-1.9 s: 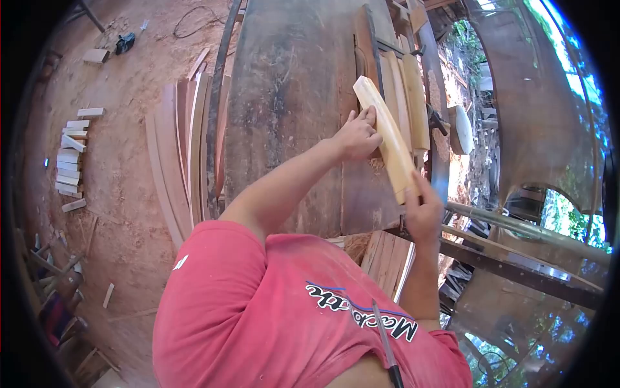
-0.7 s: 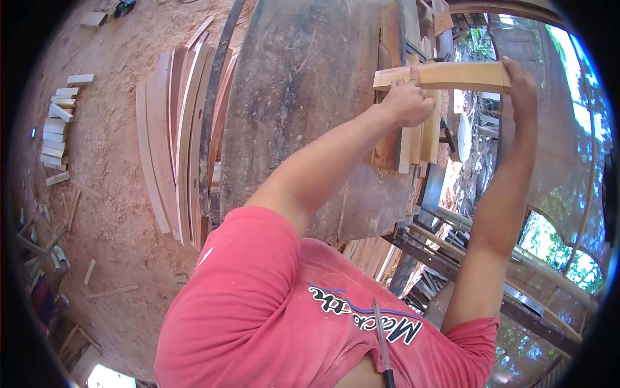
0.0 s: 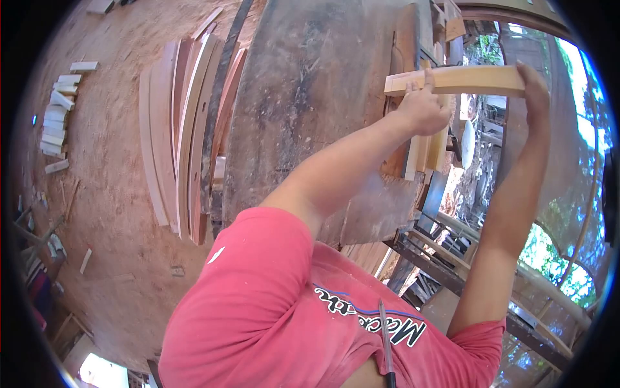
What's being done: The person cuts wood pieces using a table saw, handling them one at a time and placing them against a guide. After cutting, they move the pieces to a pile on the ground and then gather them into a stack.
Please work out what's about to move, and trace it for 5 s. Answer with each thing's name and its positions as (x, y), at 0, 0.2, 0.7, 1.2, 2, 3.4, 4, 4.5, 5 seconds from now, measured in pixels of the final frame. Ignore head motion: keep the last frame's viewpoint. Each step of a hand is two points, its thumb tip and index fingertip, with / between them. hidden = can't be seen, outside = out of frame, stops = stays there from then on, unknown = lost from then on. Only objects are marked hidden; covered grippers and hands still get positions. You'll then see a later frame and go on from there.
pale wooden block: (457, 80) (455, 119) (380, 190) (375, 201) (363, 232) (372, 258) (332, 299) (329, 275) (337, 263)
left hand: (441, 110)/(434, 112) (431, 142)/(421, 138) (365, 211)/(360, 199) (363, 214)/(352, 207) (372, 225)/(360, 215) (383, 265)/(381, 258) (365, 213)/(359, 210) (369, 211)/(361, 213) (369, 207)/(359, 210)
right hand: (518, 64)/(512, 67) (520, 143)/(513, 142) (358, 253)/(373, 238) (370, 257)/(367, 250) (353, 281)/(359, 273) (346, 293)/(357, 284) (322, 317)/(324, 314) (330, 287)/(320, 285) (339, 266)/(331, 268)

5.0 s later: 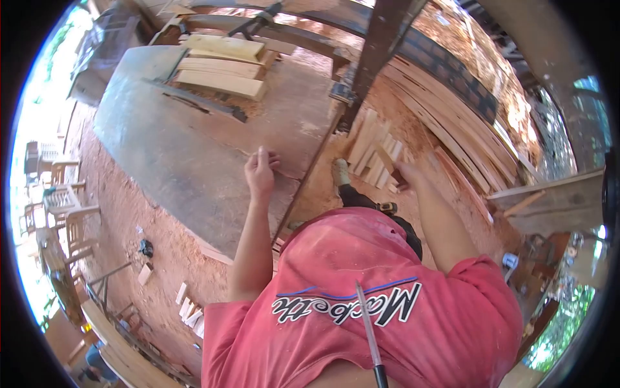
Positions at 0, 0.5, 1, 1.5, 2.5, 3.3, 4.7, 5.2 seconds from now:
pale wooden block: (220, 83) (220, 83) (211, 80) (257, 105) (242, 139) (230, 130) (195, 119) (166, 98)
left hand: (259, 147)/(271, 151) (264, 76)/(254, 90) (262, 73)/(248, 90) (301, 135)/(306, 118) (238, 142)/(248, 151) (244, 132)/(250, 137) (206, 126)/(219, 129) (184, 112)/(199, 109)
right hand: (391, 165)/(394, 173) (380, 161)/(381, 162) (320, 140)/(314, 131) (351, 120)/(344, 116) (288, 174)/(279, 140) (281, 161)/(263, 137) (207, 127)/(202, 111) (136, 95)/(139, 79)

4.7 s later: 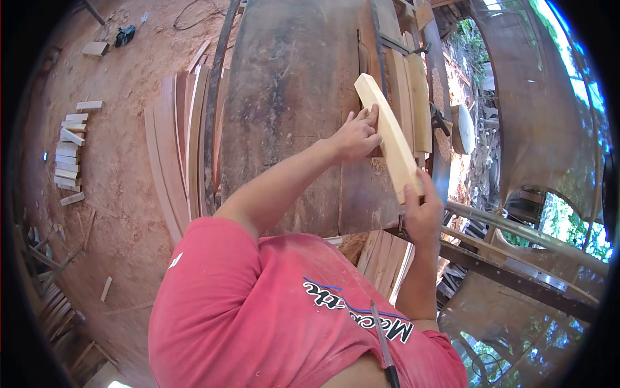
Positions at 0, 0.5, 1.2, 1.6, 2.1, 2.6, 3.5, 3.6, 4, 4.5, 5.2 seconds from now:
pale wooden block: (392, 136) (416, 99) (417, 70) (418, 81) (370, 171) (385, 161) (364, 156) (364, 153) (364, 145) (365, 143) (411, 103)
left hand: (377, 139)/(367, 145) (393, 113)/(387, 121) (401, 89)/(399, 98) (400, 97)/(397, 105) (357, 187)/(355, 180) (402, 171)/(393, 179) (368, 173)/(358, 172) (368, 168)/(358, 167) (369, 159)/(359, 157) (368, 153)/(359, 153) (391, 121)/(385, 125)
right hand: (413, 185)/(421, 169) (460, 111)/(466, 105) (462, 43)/(464, 45) (465, 67)/(470, 65) (368, 235)/(384, 224) (361, 235)/(383, 221) (357, 220)/(370, 197) (357, 216)/(370, 194) (358, 207)/(370, 184) (358, 204)/(371, 180) (466, 112)/(464, 112)

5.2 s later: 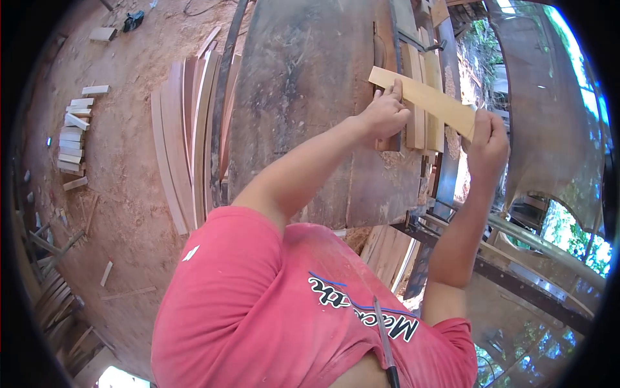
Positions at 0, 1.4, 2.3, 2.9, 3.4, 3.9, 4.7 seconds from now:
pale wooden block: (426, 99) (384, 147) (357, 274) (352, 242) hidden hidden hidden
pinkish wooden block: (415, 74) (415, 74) (415, 74) (430, 115) (434, 200) (437, 214) (400, 186)
left hand: (406, 115)/(399, 119) (380, 152)/(376, 149) (418, 175)/(407, 170) (420, 142)/(412, 134) (391, 224)/(382, 216) (376, 210)/(372, 198) (375, 159)/(363, 156)
right hand: (483, 112)/(481, 112) (382, 211)/(399, 200) (335, 303)/(337, 296) (338, 260)/(338, 264) (402, 220)/(394, 211) (383, 233)/(393, 207) (357, 227)/(375, 204)

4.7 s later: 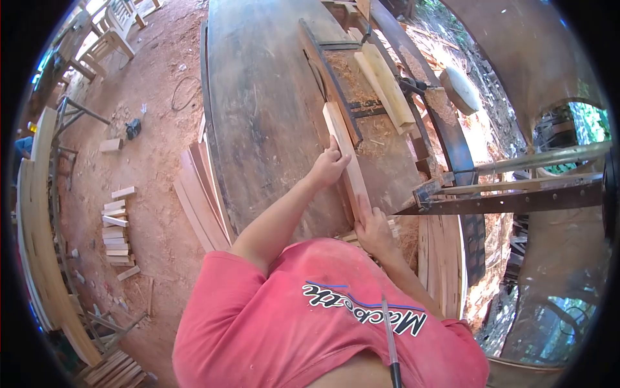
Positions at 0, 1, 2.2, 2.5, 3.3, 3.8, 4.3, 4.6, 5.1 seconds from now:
pinkish wooden block: (348, 162) (338, 140) (340, 91) (340, 68) (338, 63) (339, 137) (367, 181) (401, 159) (343, 167)
left hand: (347, 157)/(340, 161) (346, 146)/(344, 152) (337, 102)/(343, 110) (336, 89)/(345, 95) (336, 85)/(344, 91) (339, 138)/(343, 144) (368, 201)/(369, 195) (408, 182)/(403, 174) (353, 172)/(345, 179)
right hand: (357, 224)/(364, 195) (357, 201)/(361, 175) (374, 82)/(379, 79) (364, 34)/(370, 39) (356, 22)/(366, 29) (359, 200)/(374, 185) (412, 240)/(415, 225) (397, 227)/(419, 204) (361, 228)/(373, 218)

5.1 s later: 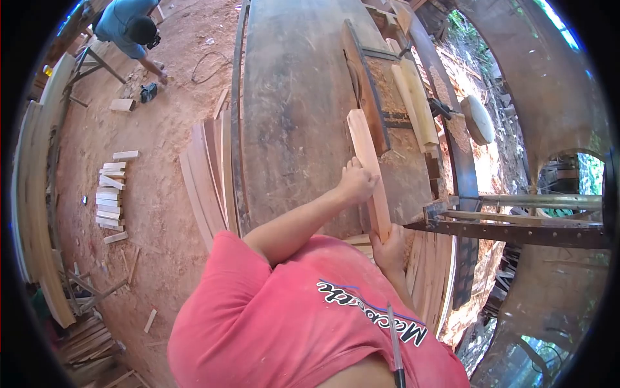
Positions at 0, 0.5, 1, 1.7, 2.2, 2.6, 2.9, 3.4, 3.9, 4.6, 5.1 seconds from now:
pinkish wooden block: (371, 172) (375, 163) (371, 149) (371, 146) (370, 146) (370, 142) (369, 142) (384, 126) (389, 82) (382, 53) (378, 146)
left hand: (376, 178)/(366, 184) (377, 173)/(368, 176) (376, 158)/(371, 164) (366, 134)/(360, 131) (370, 142)/(363, 143) (370, 145)/(361, 149) (370, 144)/(361, 149) (370, 129)/(368, 134) (377, 103)/(379, 109) (376, 82)/(384, 90) (373, 149)/(372, 154)
right hand: (373, 233)/(386, 226) (375, 224)/(387, 201) (375, 208)/(384, 186) (373, 208)/(384, 178) (371, 205)/(382, 178) (371, 199)/(382, 174) (371, 199)/(382, 173) (404, 163)/(410, 144) (423, 65)/(426, 70) (403, 9)/(404, 15) (388, 201)/(402, 186)

